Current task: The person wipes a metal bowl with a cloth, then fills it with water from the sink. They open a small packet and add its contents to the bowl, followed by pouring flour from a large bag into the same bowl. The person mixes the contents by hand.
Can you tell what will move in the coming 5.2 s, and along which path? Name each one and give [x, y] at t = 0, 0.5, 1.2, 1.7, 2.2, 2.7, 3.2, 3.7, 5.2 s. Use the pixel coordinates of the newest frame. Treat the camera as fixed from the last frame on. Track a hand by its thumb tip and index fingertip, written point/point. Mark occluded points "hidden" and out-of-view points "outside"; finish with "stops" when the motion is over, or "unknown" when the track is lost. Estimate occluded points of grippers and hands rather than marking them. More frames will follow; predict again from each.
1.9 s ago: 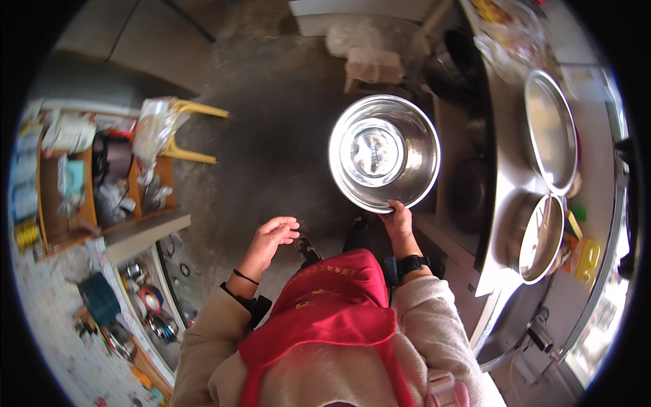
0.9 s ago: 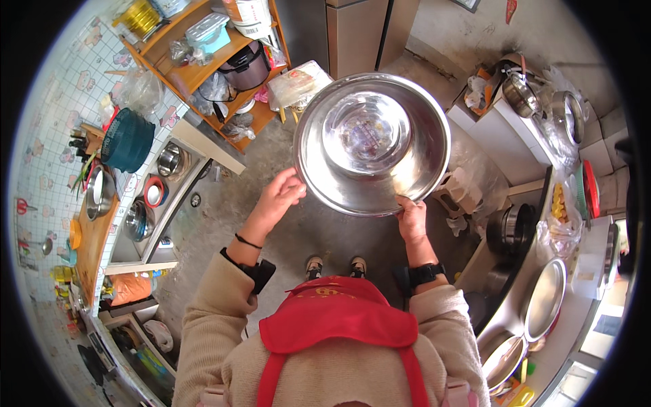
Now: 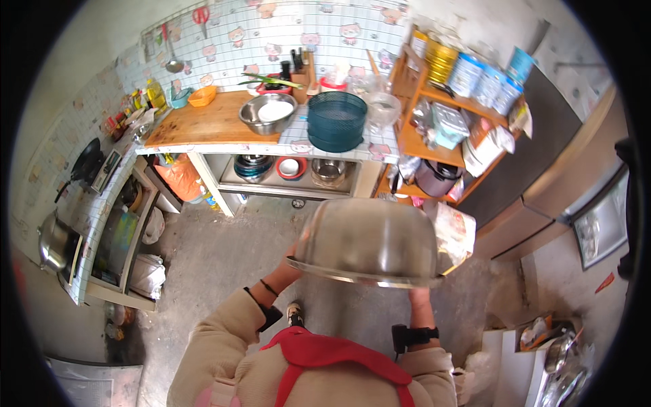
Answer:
large steel mixing bowl: [368, 244] [244, 191] [209, 145] [218, 119] [226, 90] [227, 101] [224, 111] [216, 111] [206, 114]
white wiping cloth: [444, 31] [444, 31] [444, 31] [463, 39] [330, 33] [229, 97] [210, 104] [206, 112] [204, 128]
left hand: [314, 252]/[317, 237] [221, 227]/[226, 225] [196, 175]/[197, 172] [206, 144]/[206, 143] [204, 118]/[207, 117] [205, 126]/[207, 122] [199, 139]/[201, 130] [193, 140]/[194, 132] [188, 130]/[191, 130]
right hand: [406, 265]/[414, 253] [284, 204]/[287, 202] [447, 48]/[458, 38] [472, 51]/[476, 51] [352, 27]/[351, 29] [212, 114]/[219, 114] [200, 109]/[200, 112] [197, 120]/[199, 123] [207, 141]/[203, 139]

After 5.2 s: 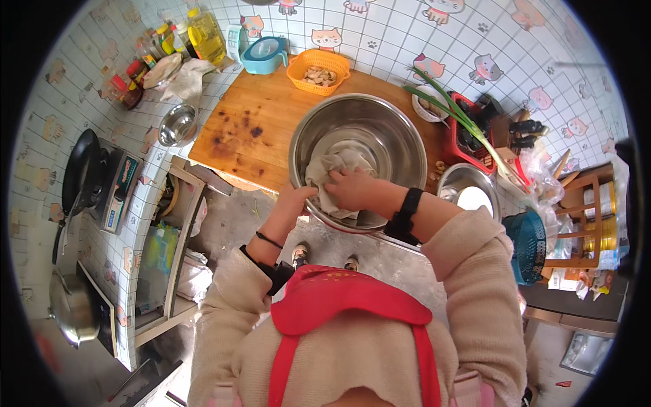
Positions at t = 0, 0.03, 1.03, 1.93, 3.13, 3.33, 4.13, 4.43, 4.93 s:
white wiping cloth: [336, 171] [334, 171] [355, 194] [330, 179] [338, 193] [343, 134] [348, 188] [382, 177] [395, 142]
left hand: [316, 191]/[317, 184] [315, 188]/[317, 183] [308, 158]/[306, 141] [309, 156]/[308, 137] [316, 147]/[314, 130] [315, 148]/[313, 131] [316, 148]/[314, 130] [317, 148]/[315, 130] [316, 143]/[314, 129]
right hand: [344, 208]/[330, 189] [343, 207]/[328, 189] [366, 215]/[363, 214] [328, 194]/[329, 194] [338, 203]/[338, 202] [344, 151]/[347, 151] [351, 190]/[353, 191] [376, 181]/[378, 182] [389, 158]/[389, 156]

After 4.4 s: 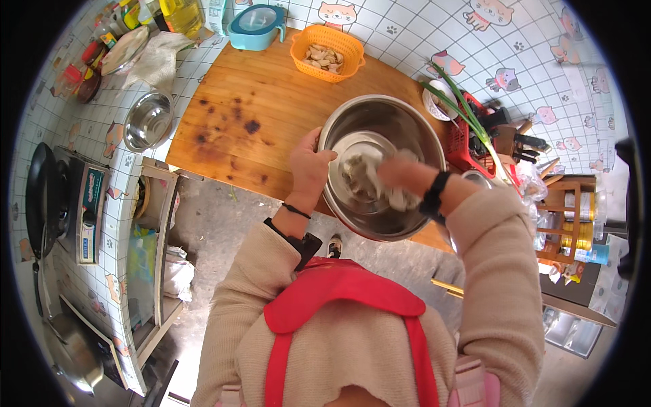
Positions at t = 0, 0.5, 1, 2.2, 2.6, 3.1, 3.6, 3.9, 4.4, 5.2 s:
large steel mixing bowl: [381, 167] [382, 164] [382, 160] [403, 110] stops
white wiping cloth: [397, 181] [409, 143] [388, 151] [505, 304] [479, 324] [533, 315] [588, 244] [579, 245] [568, 236] [568, 236]
left hand: [334, 153]/[329, 129] [333, 147]/[328, 127] [333, 147]/[328, 127] [321, 100]/[309, 88] [415, 178]/[411, 161] [440, 156]/[434, 137] [384, 202]/[374, 187] [351, 278]/[347, 269] [301, 266]/[295, 257] [192, 189]/[187, 182]
right hand: [385, 182]/[386, 181] [398, 156]/[397, 153] [385, 136]/[388, 135] [502, 316]/[510, 303] [488, 327]/[483, 328] [553, 319]/[555, 315] [580, 226]/[580, 221] [563, 233]/[567, 233] [551, 248]/[560, 245] [434, 243]/[432, 228]

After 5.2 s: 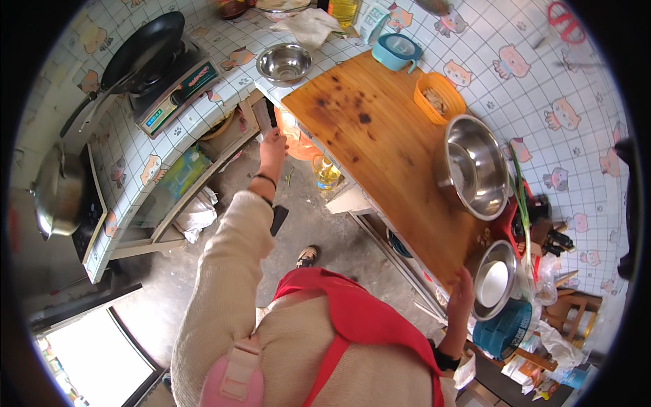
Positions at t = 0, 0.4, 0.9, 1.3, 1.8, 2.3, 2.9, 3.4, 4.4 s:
small yellow and white packet: hidden hidden hidden [296, 133] [296, 141] [271, 127] [284, 128] [315, 103] [353, 123]
left hand: [283, 138]/[281, 131] [283, 111]/[286, 112] [290, 117]/[292, 121] [295, 123]/[296, 125] [292, 127]/[292, 131] [256, 124]/[260, 125] [278, 115]/[281, 109] [305, 86]/[306, 88] [328, 101]/[331, 106]
right hand: [458, 284]/[462, 269] [398, 259]/[388, 256] [407, 184]/[382, 181] [371, 174]/[353, 175] [375, 178]/[358, 177] [310, 142]/[314, 135] [293, 117]/[293, 124] [323, 101]/[316, 103] [362, 122]/[360, 126]

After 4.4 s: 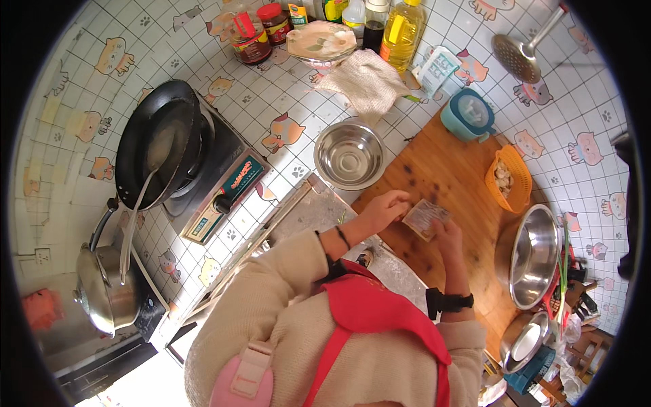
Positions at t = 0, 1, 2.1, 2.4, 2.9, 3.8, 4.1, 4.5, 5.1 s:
small steel bowl: [350, 156] [314, 245] outside outside outside outside outside outside outside
left hand: [403, 206]/[405, 208] [311, 250]/[308, 248] outside outside outside stops
right hand: [435, 220]/[432, 221] [419, 222]/[420, 206] outside outside outside outside outside outside outside

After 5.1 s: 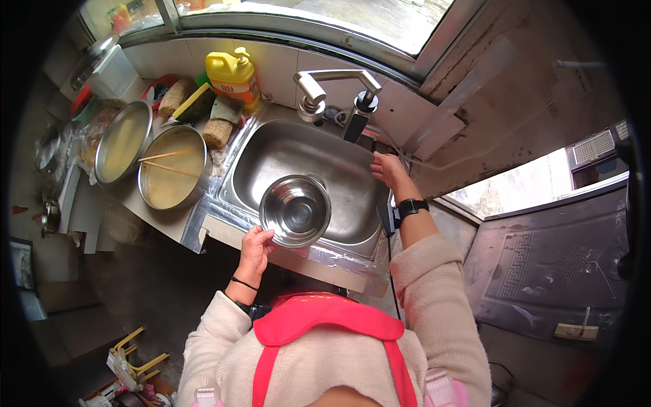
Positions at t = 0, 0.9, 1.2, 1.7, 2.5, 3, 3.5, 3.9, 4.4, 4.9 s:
small steel bowl: [295, 211] [259, 214] [261, 215] [263, 215] [255, 219] [228, 218] [221, 218] [219, 216] [223, 215] [228, 212]
left hand: [270, 231]/[268, 230] [239, 237]/[237, 238] [241, 239]/[240, 237] [243, 238]/[241, 236] [236, 242]/[236, 240] [216, 240]/[213, 243] [209, 240]/[206, 244] [206, 238]/[203, 242] [209, 237]/[205, 240] [213, 234]/[209, 237]
right hand: [373, 152]/[377, 154] [382, 145]/[389, 129] [381, 149]/[384, 129] [374, 150]/[380, 136] [378, 142]/[383, 132] [379, 152]/[390, 137] [353, 192]/[357, 175] [330, 210]/[330, 191] [328, 216]/[327, 199] [332, 223]/[331, 210]

